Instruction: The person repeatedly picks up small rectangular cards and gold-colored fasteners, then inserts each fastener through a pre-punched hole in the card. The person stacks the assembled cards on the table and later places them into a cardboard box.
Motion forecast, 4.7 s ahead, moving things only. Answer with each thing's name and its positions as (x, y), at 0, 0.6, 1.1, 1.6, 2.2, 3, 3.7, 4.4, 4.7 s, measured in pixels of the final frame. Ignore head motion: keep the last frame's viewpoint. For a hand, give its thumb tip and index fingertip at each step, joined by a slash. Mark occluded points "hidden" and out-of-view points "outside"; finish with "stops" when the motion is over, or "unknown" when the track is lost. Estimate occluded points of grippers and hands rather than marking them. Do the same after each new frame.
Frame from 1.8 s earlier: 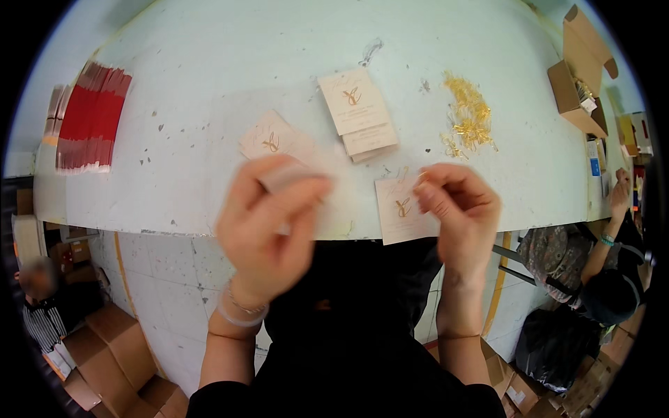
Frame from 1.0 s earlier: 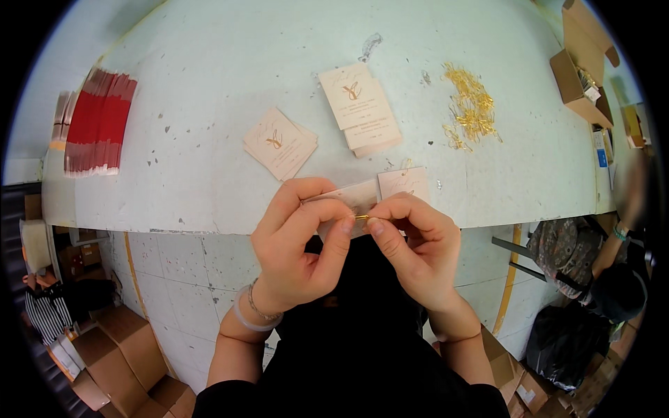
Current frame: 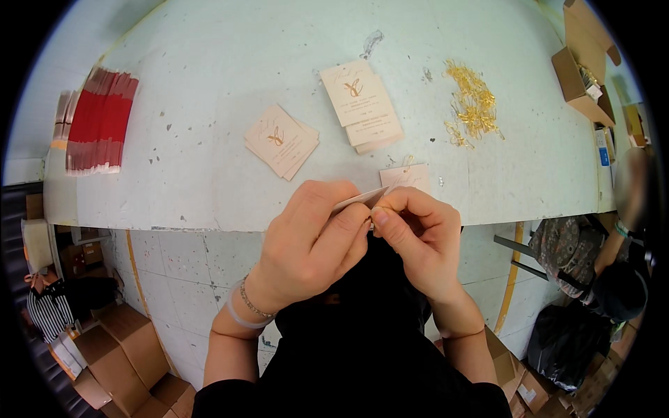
cream card with gold logo: (353, 202) (355, 194) (361, 193) (356, 189) (367, 188) (374, 191) (372, 204) (410, 236) (411, 205)
gold safety pin: (372, 219) (370, 209) (371, 202) (369, 206) (375, 199) (378, 197) (394, 192) (430, 237) (423, 167)
left hand: (352, 215)/(358, 207) (349, 209)/(350, 205) (351, 217)/(353, 209) (353, 213)/(358, 205) (353, 201)/(359, 194) (354, 209)/(366, 196) (353, 209)/(357, 191) (397, 260)/(423, 243) (401, 216)/(399, 180)
right hand: (375, 213)/(372, 220) (376, 208)/(373, 215) (373, 206)/(369, 213) (376, 200)/(376, 211) (377, 194)/(377, 209) (378, 202)/(382, 210) (395, 201)/(399, 197) (435, 223)/(440, 219) (424, 177)/(428, 172)

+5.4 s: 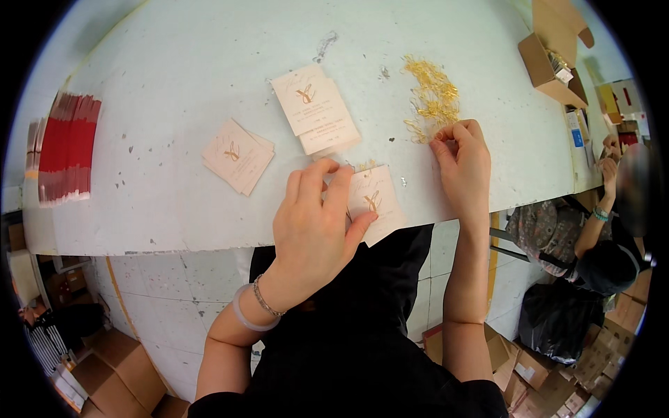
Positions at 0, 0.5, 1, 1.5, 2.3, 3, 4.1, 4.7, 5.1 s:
cream card with gold logo: (373, 204) (370, 229) (370, 229) (370, 229) (370, 229) (370, 229) (370, 229) (370, 229) hidden
cream card with gold logo: (234, 155) (234, 155) (234, 155) (234, 155) (234, 155) (234, 155) (333, 196) (360, 204) (372, 208)
gold safety pin: (435, 138) (397, 172) (374, 199) (366, 199) (361, 192) (384, 184) (344, 188) (393, 189) (369, 169)
left hand: (360, 215)/(349, 175) (370, 193)/(382, 176) (357, 204)/(359, 197) (350, 206)/(355, 198) (345, 200)/(350, 195) (238, 169)/(202, 134) (313, 207)/(316, 197) (348, 233)/(360, 214) (361, 208)/(352, 179)
right hand: (437, 141)/(442, 140) (404, 173)/(410, 166) (382, 191)/(381, 192) (370, 193)/(371, 203) (362, 191)/(371, 201) (390, 178)/(379, 183) (353, 189)/(350, 167) (394, 180)/(399, 176) (376, 164)/(376, 161)

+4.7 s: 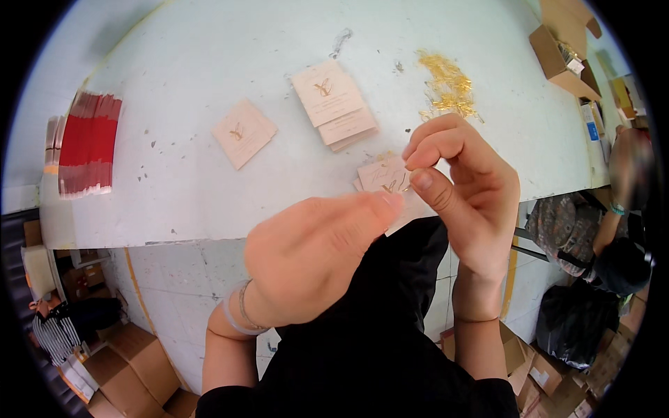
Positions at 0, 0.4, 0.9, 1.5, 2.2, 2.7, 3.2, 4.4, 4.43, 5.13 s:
cream card with gold logo: (378, 194) (390, 199) (392, 195) (382, 194) (379, 196) (377, 203) (376, 207) (384, 196) (385, 197) (360, 196)
cream card stack with gold pins: hidden hidden hidden (400, 199) (406, 199) (397, 209) (386, 217) (392, 211) (393, 211) hidden
gold safety pin: (408, 173) (386, 160) (378, 161) (370, 163) hidden hidden hidden hidden hidden hidden
left hand: (365, 219)/(376, 199) (379, 200)/(370, 170) (395, 230)/(378, 178) (375, 232)/(366, 184) (372, 230)/(366, 174) (361, 236)/(370, 181) (351, 240)/(368, 191) (365, 235)/(378, 176) (365, 234)/(377, 175) (373, 230)/(364, 176)
right hand: (409, 166)/(414, 161) (393, 155)/(393, 152) (388, 160)/(388, 153) (405, 174)/(392, 150) (411, 185)/(397, 140) (409, 169)/(408, 163) (405, 177)/(407, 169) (402, 226)/(412, 179) (402, 226)/(413, 179) (446, 125)/(449, 122)

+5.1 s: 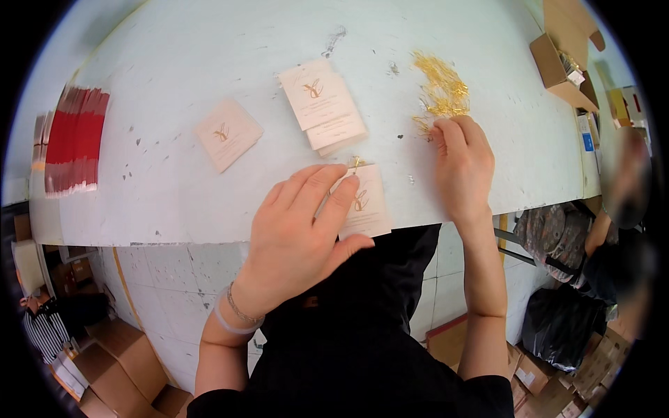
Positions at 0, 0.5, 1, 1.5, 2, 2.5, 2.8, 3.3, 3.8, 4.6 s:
cream card with gold logo: (226, 135) (226, 135) (226, 135) (226, 135) (226, 135) (226, 135) (230, 130) (261, 182) (284, 178) (358, 211)
gold safety pin: (431, 131) (321, 194) (257, 190) (268, 208) (275, 203) (281, 188) (274, 200) (278, 178) (302, 175) (362, 166)
left hand: (359, 237)/(351, 183) (312, 202)/(312, 192) (248, 195)/(248, 195) (256, 214)/(252, 212) (260, 213)/(259, 210) (231, 168)/(200, 142) (219, 146)/(196, 120) (247, 194)/(235, 186) (269, 199)/(264, 189) (347, 208)/(342, 182)
right hand: (438, 131)/(440, 127) (320, 187)/(321, 187) (267, 194)/(268, 188) (269, 202)/(274, 207) (277, 199)/(286, 209) (284, 183)/(281, 184) (284, 194)/(279, 195) (286, 175)/(285, 173) (312, 173)/(310, 172) (376, 162)/(381, 161)

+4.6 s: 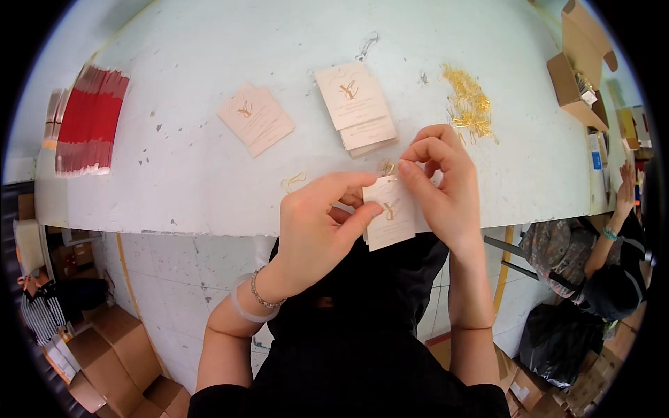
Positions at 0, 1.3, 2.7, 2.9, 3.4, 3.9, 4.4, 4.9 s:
cream card with gold logo: (389, 212) (377, 189) stops
cream card with gold logo: (249, 114) (249, 114) (249, 114) (249, 114) (249, 114) (253, 111) (250, 111) (314, 175)
gold safety pin: (297, 178) (303, 180) (293, 195) (290, 199) (291, 198) (295, 190) (309, 172) (329, 149)
left hand: (375, 209)/(372, 183) (287, 190)/(284, 177) (279, 199)/(279, 200) (280, 197)/(280, 202) (283, 198)/(285, 200) (232, 118)/(211, 107) (238, 117)/(220, 104) (293, 180)/(292, 164)
right hand: (406, 166)/(411, 166) (322, 182)/(318, 175) (303, 201)/(295, 183) (303, 199)/(293, 187) (303, 195)/(298, 190) (308, 199)/(306, 190) (316, 178)/(315, 169) (335, 156)/(333, 137)

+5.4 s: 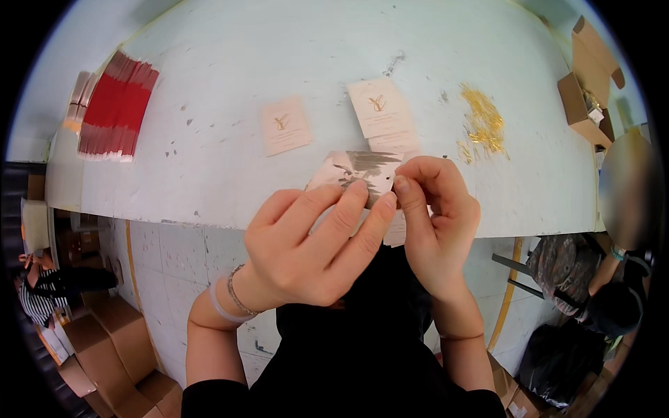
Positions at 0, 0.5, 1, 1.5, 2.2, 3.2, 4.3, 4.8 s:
cream card with gold logo: (353, 176) (409, 226) (403, 214) (412, 212) (423, 209) stops
cream card with gold logo: (285, 125) (285, 125) (285, 125) (285, 125) (285, 125) (285, 125) (294, 149) (309, 175)
gold safety pin: (395, 180) (425, 188) (406, 178) (406, 176) (407, 174) hidden hidden hidden
gold safety pin: (309, 190) (309, 190) (309, 190) (309, 190) (310, 197) (324, 207) (341, 188) (314, 172)
left hand: (347, 216)/(380, 196) (395, 221)/(397, 195) (389, 207)/(386, 180) (289, 179)/(291, 164) (306, 195)/(307, 190) (317, 208)/(317, 204) (286, 157)/(272, 129) (303, 175)/(290, 149)
right hand: (397, 178)/(397, 174) (429, 187)/(433, 185) (414, 174)/(419, 171) (365, 196)/(372, 181) (320, 193)/(325, 191) (335, 200)/(343, 184) (350, 181)/(345, 184) (327, 170)/(330, 172)

